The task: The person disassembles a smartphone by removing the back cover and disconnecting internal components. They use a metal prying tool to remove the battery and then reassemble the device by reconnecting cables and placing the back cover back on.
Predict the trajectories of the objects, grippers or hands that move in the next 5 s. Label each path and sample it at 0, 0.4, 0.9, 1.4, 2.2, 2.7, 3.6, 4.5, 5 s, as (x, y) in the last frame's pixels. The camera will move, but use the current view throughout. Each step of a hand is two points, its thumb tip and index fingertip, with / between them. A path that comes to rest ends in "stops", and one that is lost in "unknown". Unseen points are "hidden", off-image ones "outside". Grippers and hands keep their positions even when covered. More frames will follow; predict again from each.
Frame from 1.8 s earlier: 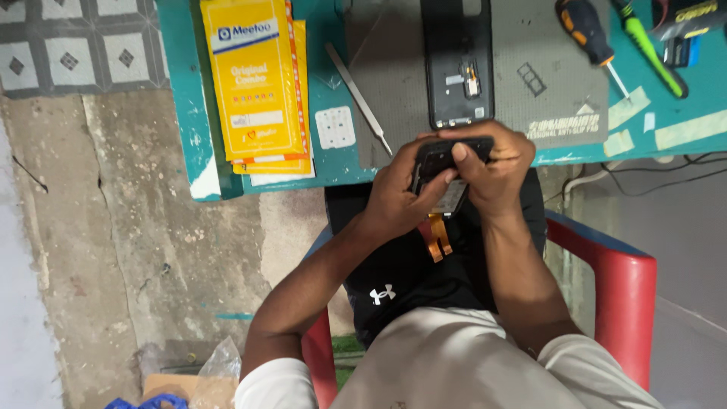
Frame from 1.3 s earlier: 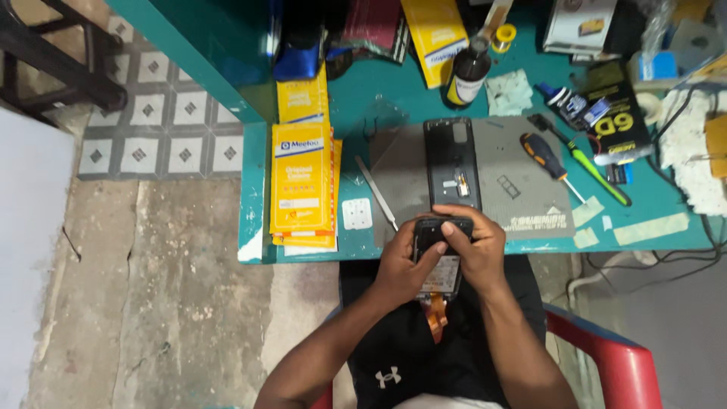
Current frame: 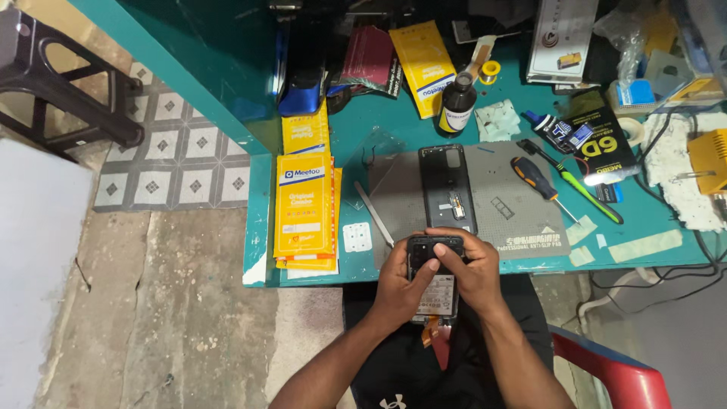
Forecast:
left hand: (434, 264)/(429, 239) (434, 261)/(428, 238) (434, 263)/(426, 237) (426, 254)/(422, 240) (426, 253)/(423, 235) (425, 252)/(422, 232) (425, 253)/(422, 233) (429, 254)/(425, 234) (431, 257)/(428, 236)
right hand: (437, 246)/(431, 231) (437, 242)/(430, 230) (438, 242)/(430, 232) (512, 169)/(581, 188) (577, 121)/(639, 109) (593, 114)/(667, 90) (493, 180)/(504, 157) (448, 235)/(433, 227) (446, 234)/(442, 252)

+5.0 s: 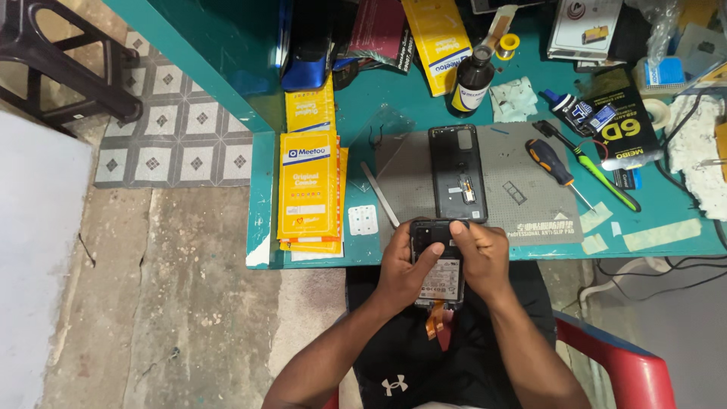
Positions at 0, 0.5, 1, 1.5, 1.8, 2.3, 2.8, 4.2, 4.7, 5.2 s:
opened black smartphone with exposed battery: (437, 264) (438, 265) (437, 261) (434, 259) (434, 258) (432, 258) (432, 258) (432, 261) (430, 262) (423, 259)
left hand: (439, 248)/(435, 226) (442, 248)/(438, 226) (438, 244)/(436, 222) (431, 238)/(431, 220) (432, 237)/(430, 218) (427, 235)/(427, 217) (428, 235)/(427, 216) (428, 239)/(427, 218) (425, 240)/(424, 221) (421, 236)/(420, 216)
right hand: (455, 225)/(450, 243) (457, 225)/(450, 240) (456, 229)/(442, 231) (450, 235)/(439, 232) (450, 235)/(441, 231) (448, 241)/(438, 217) (447, 240)/(436, 221) (456, 231)/(438, 232) (472, 230)/(466, 210) (552, 100)/(585, 21)

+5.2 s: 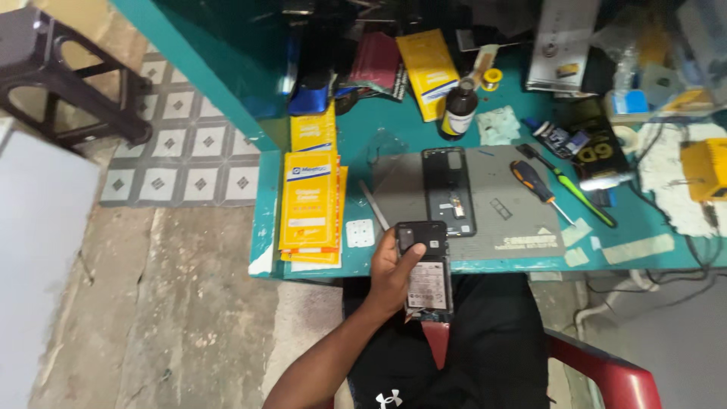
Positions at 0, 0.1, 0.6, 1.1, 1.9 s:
left hand: (423, 248)/(422, 230) (425, 249)/(423, 230) (429, 246)/(426, 226) (430, 247)/(430, 230) (436, 257)/(433, 237)
right hand: (539, 122)/(565, 57) (534, 109)/(555, 46) (576, 70)/(588, 20) (564, 114)/(565, 83) (463, 250)/(464, 237)

